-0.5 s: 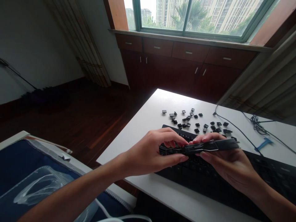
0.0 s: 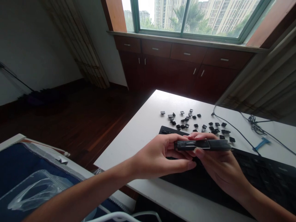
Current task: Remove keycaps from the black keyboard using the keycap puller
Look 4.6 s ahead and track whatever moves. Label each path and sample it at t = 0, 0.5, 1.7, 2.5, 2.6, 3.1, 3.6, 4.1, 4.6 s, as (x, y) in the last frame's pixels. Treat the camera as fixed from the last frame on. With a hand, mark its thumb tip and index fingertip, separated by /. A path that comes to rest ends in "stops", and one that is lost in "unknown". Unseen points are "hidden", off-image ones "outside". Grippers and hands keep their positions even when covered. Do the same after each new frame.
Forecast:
black keycap puller with wire loops: (203, 146) (200, 141) (219, 156) (218, 160) (214, 154) (187, 150) (179, 155) (172, 161) (175, 149)
left hand: (197, 168)/(198, 146) (194, 148)/(195, 140) (192, 163)/(186, 156) (163, 166)/(168, 161) (161, 162)/(166, 157) (165, 165)/(168, 152) (165, 170)/(168, 157) (169, 179)/(169, 163) (168, 178)/(171, 163)
right hand: (198, 151)/(198, 140) (199, 147)/(195, 137) (192, 155)/(192, 152) (183, 165)/(182, 164) (184, 161)/(179, 159) (184, 164)/(177, 164) (182, 167)/(179, 173) (179, 169)/(172, 171) (181, 168)/(175, 170)

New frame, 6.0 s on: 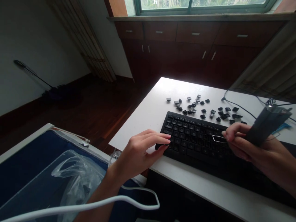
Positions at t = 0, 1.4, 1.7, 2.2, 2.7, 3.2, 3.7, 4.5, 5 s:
black keycap puller with wire loops: (265, 126) (271, 138) (270, 136) (259, 135) (270, 141) (274, 144) (275, 144) (215, 118) (209, 126)
left hand: (166, 147)/(172, 143) (166, 150)/(176, 148) (165, 151)/(175, 148) (165, 151)/(175, 149) (164, 151)/(174, 149) (165, 150)/(174, 148) (165, 150)/(175, 148) (168, 153)/(172, 140) (165, 146)/(171, 136)
right hand: (227, 134)/(227, 141) (236, 140)/(228, 139) (238, 136)/(226, 122) (246, 130)/(237, 136) (255, 127)/(259, 149) (251, 129)/(257, 152) (255, 130)/(256, 153) (207, 101)/(207, 124) (192, 119)/(196, 131)

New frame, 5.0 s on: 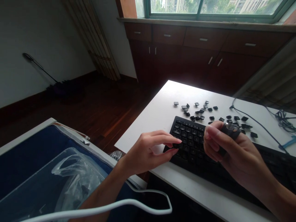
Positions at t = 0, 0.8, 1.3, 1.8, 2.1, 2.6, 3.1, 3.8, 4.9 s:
black keycap puller with wire loops: (228, 137) (245, 143) (246, 146) (248, 149) (260, 141) (214, 141) (234, 136) (216, 141) (202, 133)
left hand: (175, 153)/(182, 143) (173, 156)/(182, 148) (177, 158)/(187, 156) (175, 157)/(187, 145) (174, 157)/(183, 144) (166, 134)/(170, 130) (165, 134)/(170, 131) (184, 155)/(186, 142) (184, 147)/(188, 135)
right hand: (209, 128)/(212, 141) (226, 139)/(229, 152) (226, 140)/(231, 154) (229, 142)/(235, 159) (235, 130)/(244, 163) (193, 121)/(203, 153) (190, 119)/(206, 158) (212, 121)/(209, 138) (197, 144)/(194, 131)

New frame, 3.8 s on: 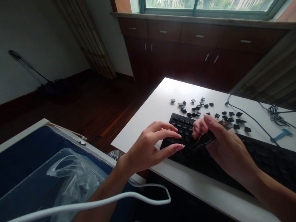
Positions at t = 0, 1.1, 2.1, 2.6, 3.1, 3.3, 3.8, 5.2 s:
black keycap puller with wire loops: (210, 136) (197, 129) (209, 129) (201, 141) (197, 138) (193, 138) (190, 131) (184, 138)
left hand: (180, 151)/(182, 139) (180, 143)/(184, 131) (171, 142)/(172, 140) (177, 148)/(187, 144) (168, 143)/(179, 138) (168, 141)/(178, 134) (169, 142)/(177, 135) (175, 157)/(182, 144)
right hand: (206, 117)/(204, 133) (192, 139)/(190, 127) (196, 141)/(192, 137) (191, 151)/(187, 147) (190, 151)/(191, 155) (186, 150)/(192, 151) (184, 143)/(190, 142) (187, 149)/(184, 147)

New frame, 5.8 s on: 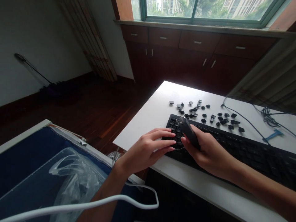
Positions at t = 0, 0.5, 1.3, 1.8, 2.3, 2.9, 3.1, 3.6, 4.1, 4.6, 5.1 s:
black keycap puller with wire loops: (190, 133) (217, 136) (240, 132) (243, 131) (227, 133) (220, 132) (221, 130) (212, 102) (219, 121) (220, 120) (223, 121)
left hand: (170, 149)/(179, 144) (178, 154)/(185, 149) (177, 152)/(189, 148) (178, 154)/(186, 148) (205, 154)/(210, 148) (212, 152)/(207, 136) (208, 144)/(214, 132) (195, 124)/(197, 110) (193, 137)/(196, 124) (176, 152)/(187, 148) (176, 153)/(187, 150)
right hand: (184, 142)/(183, 141) (205, 143)/(213, 150) (228, 126)/(230, 145) (243, 116)/(243, 130) (234, 115)/(216, 120) (215, 120)/(205, 118) (214, 120)/(200, 119) (210, 124)/(184, 144) (217, 106)/(207, 105) (211, 110)/(209, 108) (220, 106)/(215, 115)

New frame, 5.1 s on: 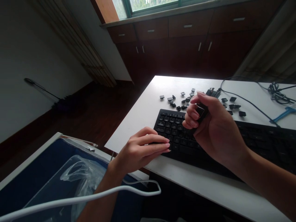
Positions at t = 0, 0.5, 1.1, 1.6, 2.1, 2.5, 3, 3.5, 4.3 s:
black keycap puller with wire loops: (203, 110) (191, 120) hidden hidden (194, 135) (187, 135) (178, 134) (184, 124) (177, 126)
left hand: (165, 150)/(173, 146) (164, 150)/(172, 142) (163, 153)/(172, 149) (163, 149)/(172, 146) (164, 149)/(175, 147) (166, 150)/(167, 140) (164, 153)/(161, 140) (163, 155)/(163, 138) (169, 145)/(168, 127)
right hand: (197, 93)/(194, 104) (187, 97)/(189, 118) (179, 99)/(200, 125) (183, 95)/(202, 117) (191, 93)/(207, 112) (173, 109)/(191, 134) (154, 129)/(173, 150) (161, 118)/(180, 140) (172, 96)/(183, 119)

